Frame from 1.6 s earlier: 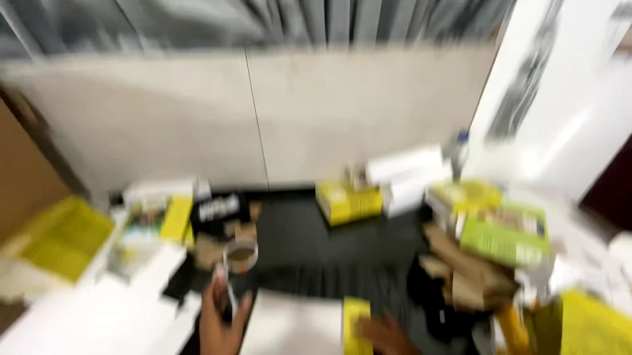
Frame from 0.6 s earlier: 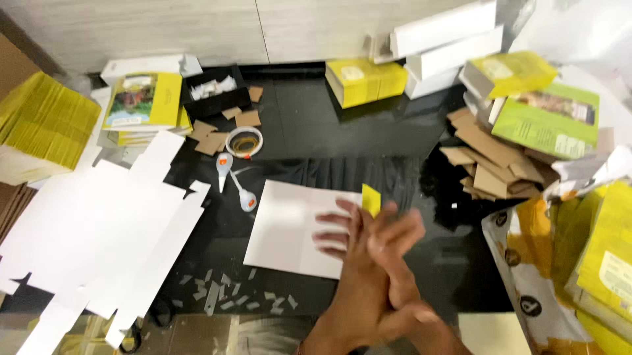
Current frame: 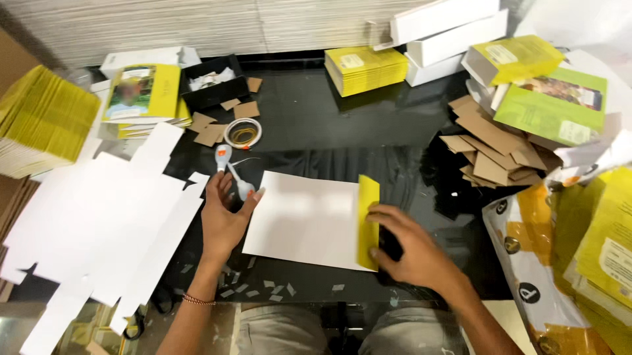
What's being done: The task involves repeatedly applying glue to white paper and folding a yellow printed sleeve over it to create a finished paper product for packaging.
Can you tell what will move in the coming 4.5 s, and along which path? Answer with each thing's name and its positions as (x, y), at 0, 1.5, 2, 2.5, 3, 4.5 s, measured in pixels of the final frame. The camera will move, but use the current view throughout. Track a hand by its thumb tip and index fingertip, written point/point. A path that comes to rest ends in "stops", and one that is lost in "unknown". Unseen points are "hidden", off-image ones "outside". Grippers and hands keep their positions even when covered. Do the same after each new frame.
yellow printed paper sleeve with white inside: (311, 221) (318, 246) stops
small glue bottle with long nozzle: (244, 188) (295, 254) (297, 254) (297, 254) (296, 256) (299, 228)
left hand: (258, 193)/(223, 173) (310, 258)/(306, 260) (312, 260)/(308, 262) (312, 261)/(307, 262) (312, 263)/(307, 262) (315, 231)/(309, 232)
right hand: (371, 252)/(366, 219) (366, 280)/(364, 233) stops

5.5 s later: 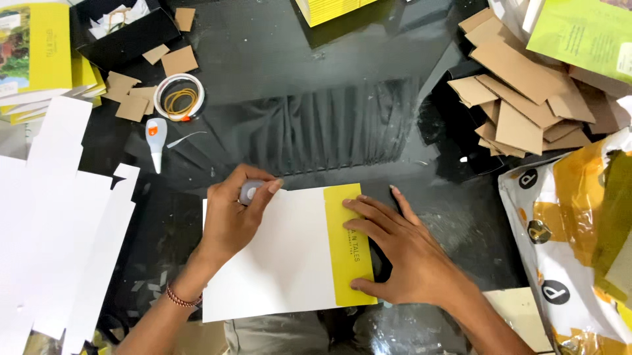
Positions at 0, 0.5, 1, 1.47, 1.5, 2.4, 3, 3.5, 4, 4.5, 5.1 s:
yellow printed paper sleeve with white inside: (288, 250) (285, 251) (283, 285) (289, 293) (289, 293) (323, 308) (328, 298) (327, 297) (325, 297) (326, 298) (329, 301)
small glue bottle with long nozzle: (253, 191) (228, 175) (185, 183) (189, 183) stops
left hand: (277, 184)/(270, 186) (216, 169)/(227, 170) (192, 190)/(180, 184) (198, 190)/(185, 179) (198, 190)/(184, 179) (270, 348)/(291, 246) (336, 307)/(333, 262) (338, 309)/(337, 267) outside/(343, 326) outside/(339, 353) (332, 292)/(333, 275)
right hand: (353, 284)/(346, 228) (350, 285)/(345, 229) (347, 319)/(342, 260) (355, 332)/(349, 273) (356, 332)/(350, 274) (352, 340)/(351, 279) (355, 340)/(352, 279) (355, 339)/(351, 280) (352, 337)/(355, 280) (353, 339)/(354, 285) (357, 341)/(356, 286)

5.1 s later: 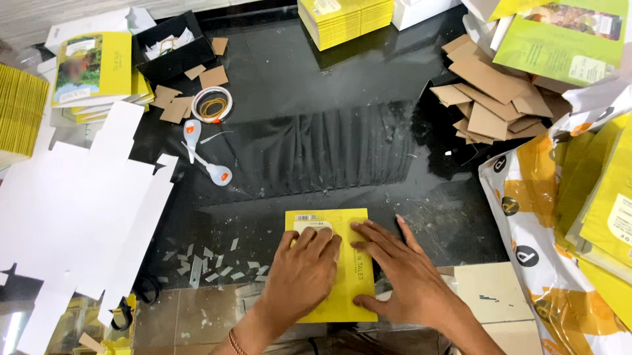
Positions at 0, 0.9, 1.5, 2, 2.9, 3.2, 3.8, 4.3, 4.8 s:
yellow printed paper sleeve with white inside: (331, 264) (333, 262) (328, 261) (324, 272) (337, 243) (342, 244) (341, 247) (333, 237) (340, 248)
left hand: (334, 257)/(334, 243) (288, 250)/(279, 235) (289, 291)/(282, 277) (297, 332)/(302, 311) (264, 261)/(271, 236) (264, 254)/(283, 253) (279, 261)/(293, 276) (269, 260)/(295, 244) (280, 250)/(284, 227)
right hand: (355, 300)/(354, 251) (355, 292)/(354, 243) (375, 233)/(371, 207) (332, 218)/(343, 229) (390, 226)/(374, 222) (393, 214)/(372, 221) (387, 209)/(368, 215) (383, 204)/(359, 209) (391, 210)/(367, 218)

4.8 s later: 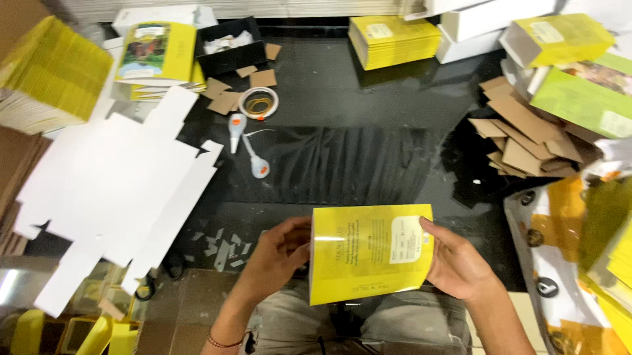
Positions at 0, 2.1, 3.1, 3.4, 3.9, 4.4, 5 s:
yellow printed paper sleeve with white inside: (370, 252) (346, 96) stops
yellow printed paper sleeve with white inside: hidden outside (350, 239) (323, 253) (336, 233) (331, 232) (330, 250)
left hand: (316, 245)/(321, 224) (334, 184)/(349, 185) (286, 251)/(273, 227) (293, 255)/(271, 229) (265, 221)/(251, 207) (377, 228)/(385, 200) (377, 251)/(389, 219)
right hand: (422, 225)/(396, 230) outside (459, 222)/(434, 191) (360, 239)/(385, 194) (379, 224)/(390, 185) (393, 270)/(389, 233) (400, 286)/(385, 251)

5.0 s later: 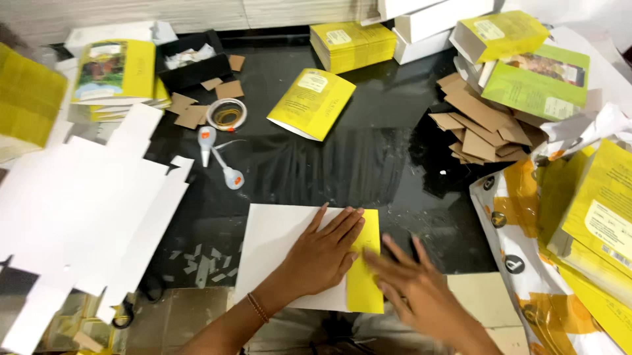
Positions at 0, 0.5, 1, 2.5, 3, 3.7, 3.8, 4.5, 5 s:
yellow printed paper sleeve with white inside: (310, 257) (307, 256) (316, 238) (316, 234) (315, 235) (315, 235) (315, 235) (313, 239) (312, 244)
small glue bottle with long nozzle: (232, 177) (230, 175) (294, 231) (299, 238) (293, 228) (295, 228) (295, 228) (297, 229) (291, 226)
left hand: (356, 252)/(364, 220) (241, 180)/(213, 160) (305, 235)/(309, 225) (313, 235)/(316, 240) (305, 221)/(308, 224) (308, 223)/(312, 227) (309, 225)/(311, 227) (312, 225)/(314, 230) (305, 223)/(307, 226)
right hand: (380, 284)/(363, 251) (363, 264)/(350, 228) (367, 249)/(357, 205) (365, 260)/(354, 205) (364, 262)/(354, 206) (364, 261)/(352, 206) (366, 263)/(354, 206) (365, 264)/(350, 210) (366, 268)/(349, 213)

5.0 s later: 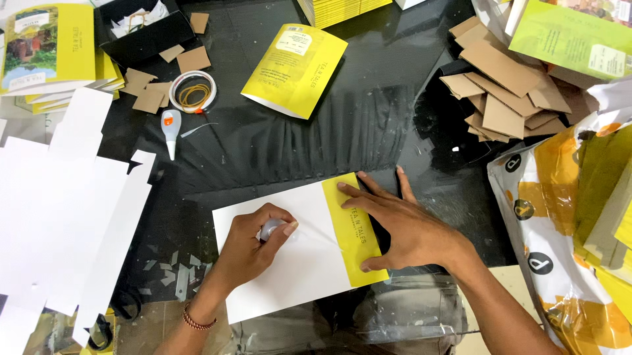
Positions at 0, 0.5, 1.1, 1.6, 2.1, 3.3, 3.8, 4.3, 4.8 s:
yellow printed paper sleeve with white inside: (300, 246) (300, 246) (298, 250) (298, 254) (300, 259) (302, 306) (301, 311) (307, 304) (329, 292)
small glue bottle with long nozzle: (274, 229) (274, 231) (259, 217) (251, 211) (248, 205) (206, 190) (203, 197) stops
left hand: (289, 224)/(292, 228) (295, 228)/(295, 229) (278, 212)/(277, 216) (269, 202)/(266, 204) (264, 196)/(262, 198) (223, 192)/(206, 176) outside outside/(236, 287) outside/(334, 283)
right hand: (363, 270)/(343, 207) (365, 269)/(345, 211) (363, 272)/(349, 221) (364, 275)/(353, 231) (359, 247)/(360, 246) (370, 310)/(371, 299) (363, 319)/(367, 304) (355, 314)/(358, 294) (362, 309)/(361, 289)

